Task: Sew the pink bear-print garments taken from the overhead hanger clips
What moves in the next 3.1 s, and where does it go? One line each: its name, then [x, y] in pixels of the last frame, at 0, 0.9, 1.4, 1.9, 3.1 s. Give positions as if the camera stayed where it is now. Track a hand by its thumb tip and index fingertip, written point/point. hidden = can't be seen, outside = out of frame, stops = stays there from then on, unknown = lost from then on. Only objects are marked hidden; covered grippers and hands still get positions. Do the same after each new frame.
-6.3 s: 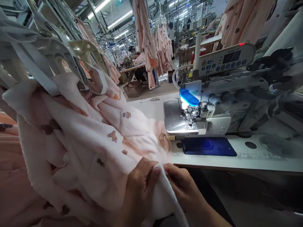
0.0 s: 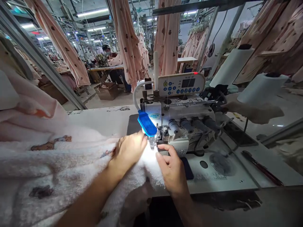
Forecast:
pink bear-print garment: [76, 170] [73, 189] [71, 194] [70, 198] [71, 183]
left hand: [142, 135]/[143, 138] [149, 198]/[155, 190] [153, 205]/[159, 209] [152, 209]/[158, 212] [139, 167]/[151, 156]
right hand: [158, 152]/[157, 148] [151, 196]/[154, 181] [156, 210]/[158, 225] [167, 212]/[159, 196] [165, 167]/[160, 164]

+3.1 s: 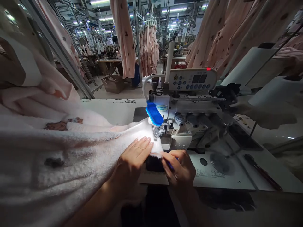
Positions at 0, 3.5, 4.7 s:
pink bear-print garment: [80, 158] [93, 206] [97, 194]
left hand: [141, 154]/[153, 145] outside [160, 226]/[164, 211]
right hand: [165, 157]/[161, 153] outside outside

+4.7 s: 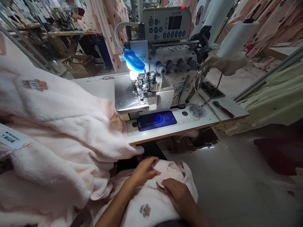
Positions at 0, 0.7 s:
pink bear-print garment: [95, 167] [85, 175]
small thread snips: [161, 187] [166, 173]
left hand: [157, 170]/[158, 161] [155, 165]/[158, 176]
right hand: [164, 186]/[160, 187] [161, 173]/[159, 176]

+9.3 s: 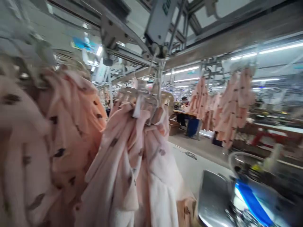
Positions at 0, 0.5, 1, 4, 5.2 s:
pink bear-print garment: [71, 139] [87, 147] [111, 160] [128, 216] [158, 179]

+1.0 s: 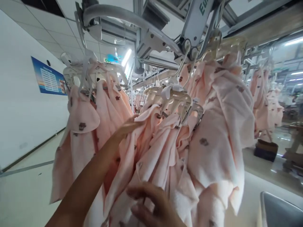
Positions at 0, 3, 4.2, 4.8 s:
pink bear-print garment: [151, 161] [184, 224] [210, 190] [199, 189]
left hand: [142, 124]/[143, 122] [165, 205]/[174, 200] outside outside
right hand: [134, 192]/[131, 173] outside outside outside

